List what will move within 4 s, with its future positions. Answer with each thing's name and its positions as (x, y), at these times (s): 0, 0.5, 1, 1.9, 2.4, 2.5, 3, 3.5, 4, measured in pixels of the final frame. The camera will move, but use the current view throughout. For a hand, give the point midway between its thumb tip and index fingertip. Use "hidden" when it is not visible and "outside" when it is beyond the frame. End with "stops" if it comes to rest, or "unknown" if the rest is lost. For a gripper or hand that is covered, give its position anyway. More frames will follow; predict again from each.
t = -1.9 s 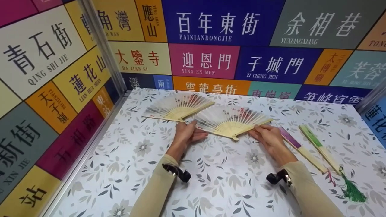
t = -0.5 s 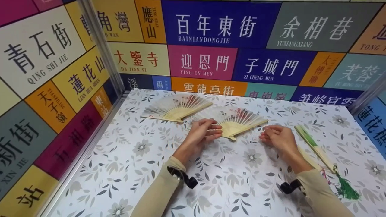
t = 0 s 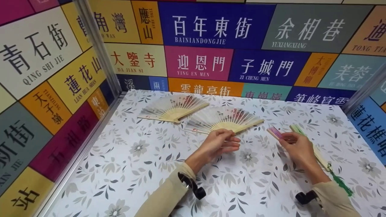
purple bamboo folding fan: (287, 145) (289, 146) (280, 135) (257, 122) (252, 123) (252, 123) (252, 123) stops
left hand: (238, 130) (253, 138) (264, 135) (258, 119) (252, 122) (252, 122) (251, 122) (248, 120) (246, 119)
right hand: (283, 133) (290, 140) (281, 129) (262, 118) (260, 123) (260, 123) (262, 122) (264, 121) (266, 120)

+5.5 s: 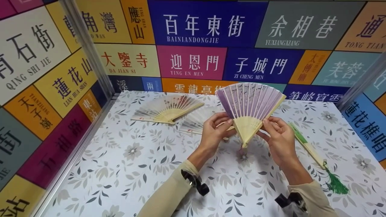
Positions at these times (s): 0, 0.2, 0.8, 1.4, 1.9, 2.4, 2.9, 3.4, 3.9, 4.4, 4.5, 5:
purple bamboo folding fan: (249, 114) (248, 113) (248, 111) (247, 110) (248, 110) (247, 108) (246, 106) (246, 105) (245, 104) (244, 103) stops
left hand: (235, 115) (234, 114) (233, 114) (231, 114) (231, 113) (229, 112) (227, 111) (227, 111) (225, 110) (224, 110) stops

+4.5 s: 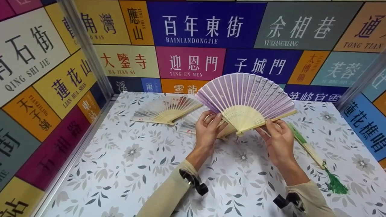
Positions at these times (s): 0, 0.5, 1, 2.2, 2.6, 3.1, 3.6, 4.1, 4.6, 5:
purple bamboo folding fan: (244, 104) (242, 102) (241, 101) (239, 99) (239, 98) (237, 97) (234, 97) (233, 96) (228, 100) (217, 104)
left hand: (223, 110) (221, 109) (220, 109) (216, 108) (215, 108) (213, 108) (210, 109) (208, 108) (203, 110) (194, 118)
right hand: (270, 116) (270, 116) (269, 116) (268, 117) (268, 117) (267, 117) (265, 118) (265, 118) (260, 119) (249, 119)

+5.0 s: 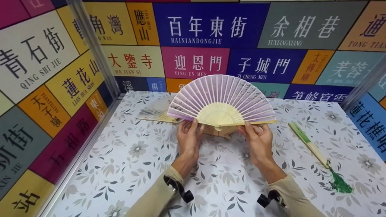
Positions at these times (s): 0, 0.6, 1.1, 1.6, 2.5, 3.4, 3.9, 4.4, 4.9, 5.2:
purple bamboo folding fan: (220, 102) (202, 111) (186, 121) (173, 131) (163, 143) (159, 149) stops
left hand: (198, 116) (181, 127) (165, 136) (153, 146) (139, 157) (126, 161) (149, 146) (179, 134) (211, 126) (222, 126)
right hand: (252, 118) (232, 123) (217, 130) (204, 137) (195, 144) (191, 151) (198, 150) (215, 138) (246, 135) (270, 133)

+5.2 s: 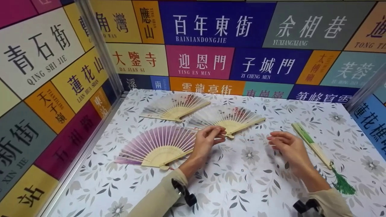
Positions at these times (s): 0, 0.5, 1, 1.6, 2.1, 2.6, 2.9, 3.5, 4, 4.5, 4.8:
green bamboo folding fan with tassel: (312, 145) (312, 145) (311, 144) (308, 143) (286, 130) (273, 121) (266, 119) (262, 118) (261, 118) (262, 116) (263, 114)
left hand: (226, 125) (246, 124) (259, 126) (271, 131) (282, 131) (273, 122) (266, 121) (260, 122) (258, 122) (255, 121) (253, 120)
right hand: (273, 133) (300, 134) (314, 139) (308, 138) (290, 132) (277, 128) (272, 126) (270, 125) (270, 126) (273, 125) (274, 125)

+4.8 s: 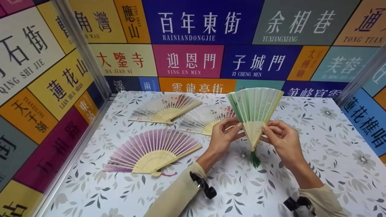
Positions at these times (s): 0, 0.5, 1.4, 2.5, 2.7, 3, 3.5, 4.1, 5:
green bamboo folding fan with tassel: (254, 119) (254, 116) (254, 112) (254, 110) (254, 109) (254, 109) (254, 107) (253, 106) (252, 104)
left hand: (245, 120) (242, 119) (240, 117) (236, 116) (236, 117) (236, 117) (235, 116) (233, 115) (230, 114)
right hand: (267, 124) (269, 124) (272, 122) (273, 121) stops

